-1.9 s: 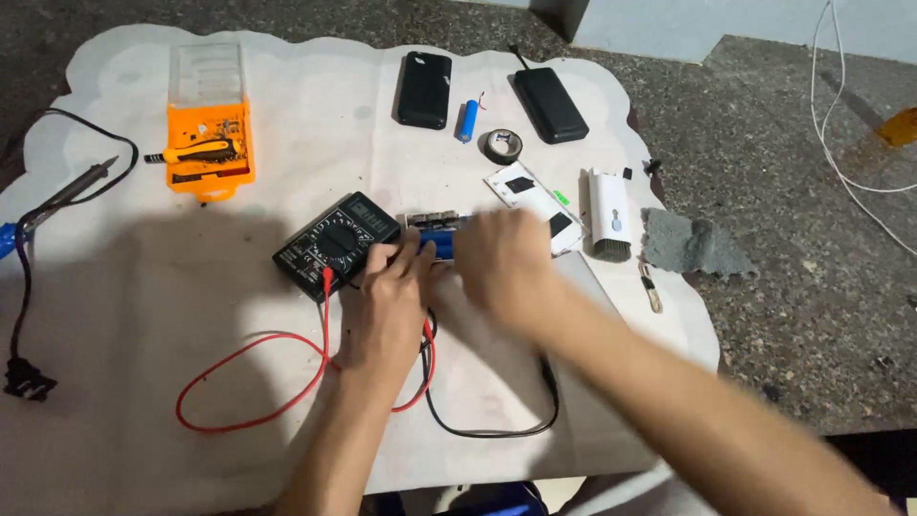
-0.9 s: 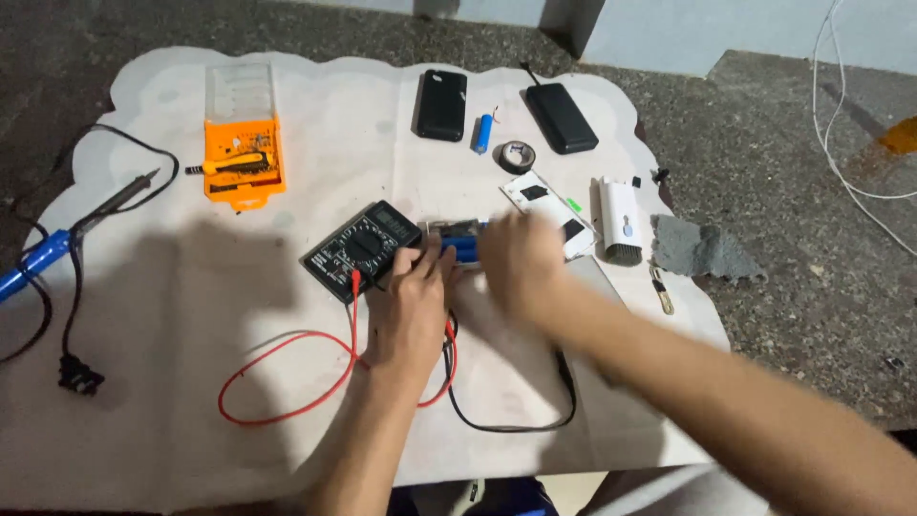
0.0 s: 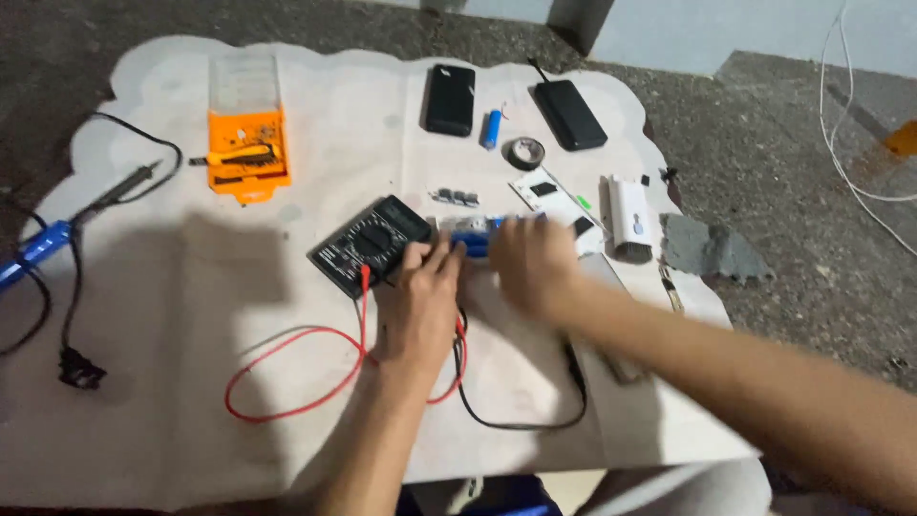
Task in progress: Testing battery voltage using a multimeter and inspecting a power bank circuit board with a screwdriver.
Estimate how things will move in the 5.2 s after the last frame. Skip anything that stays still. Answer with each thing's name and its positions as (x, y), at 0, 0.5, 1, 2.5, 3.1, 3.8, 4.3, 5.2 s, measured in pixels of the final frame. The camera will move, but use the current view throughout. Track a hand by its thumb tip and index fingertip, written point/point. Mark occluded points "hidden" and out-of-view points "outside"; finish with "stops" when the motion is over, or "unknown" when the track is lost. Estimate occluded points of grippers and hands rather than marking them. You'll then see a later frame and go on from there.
small circuit board with USB ports: (456, 198) (456, 198) (456, 198) (528, 321) stops
blue-handled screwdriver: hidden (534, 249) (530, 349) (703, 294) (703, 304) stops
red multimeter probe: (460, 327) (460, 327) (460, 327) (460, 327) (457, 327) (526, 326) (511, 287) (528, 335)
black multimeter probe: (573, 363) (573, 363) (573, 363) (573, 363) (596, 377) (643, 350) (665, 374) (624, 367)
left hand: (455, 271)/(462, 250) (476, 270)/(468, 248) (487, 237)/(458, 245) (524, 328)/(528, 302) (445, 339)/(441, 310) (473, 344)/(492, 322) (476, 298)/(473, 272) (494, 338)/(506, 331)
right hand: (508, 255)/(513, 256) (570, 266)/(572, 250) (547, 369)/(543, 328) (714, 312)/(736, 298) (573, 380)/(561, 317) (602, 367)/(603, 334) (607, 373)/(617, 364) (619, 366)/(572, 338)

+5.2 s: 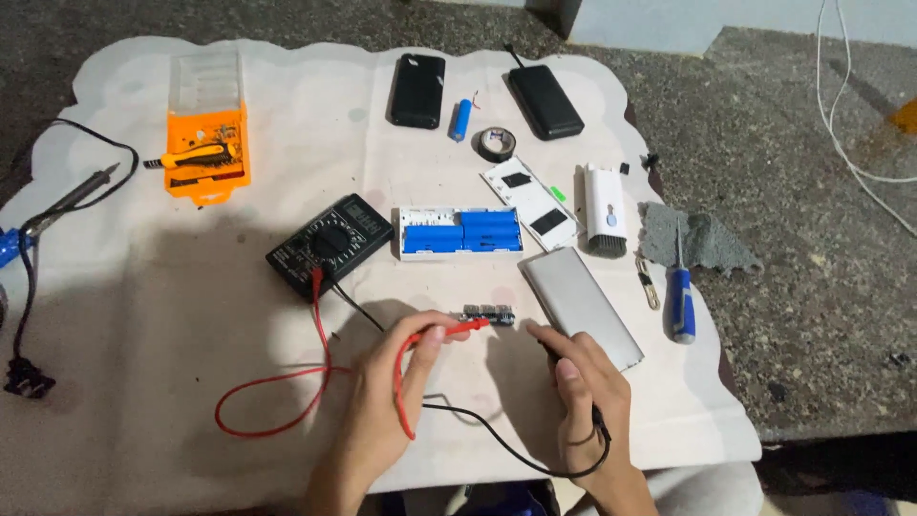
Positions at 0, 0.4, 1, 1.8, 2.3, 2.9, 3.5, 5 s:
red multimeter probe: (451, 330) (448, 332) (459, 331) (459, 331) (461, 334) (476, 341) (468, 344) (447, 350)
black multimeter probe: (559, 363) (554, 365) (538, 364) (530, 362) (531, 364) (547, 362) (545, 360) (526, 363)
left hand: (436, 333)/(453, 326) (427, 336)/(447, 327) (440, 339)/(453, 325) (441, 341)/(454, 324) (448, 346)/(458, 326) (493, 341)/(497, 317) (489, 341)/(493, 319) (470, 344)/(473, 315)
right hand: (572, 360)/(529, 331) (546, 355)/(527, 335) (534, 359)/(518, 341) (523, 355)/(507, 331) (525, 354)/(506, 331) (547, 353)/(523, 335) (543, 353)/(522, 334) (522, 354)/(504, 338)

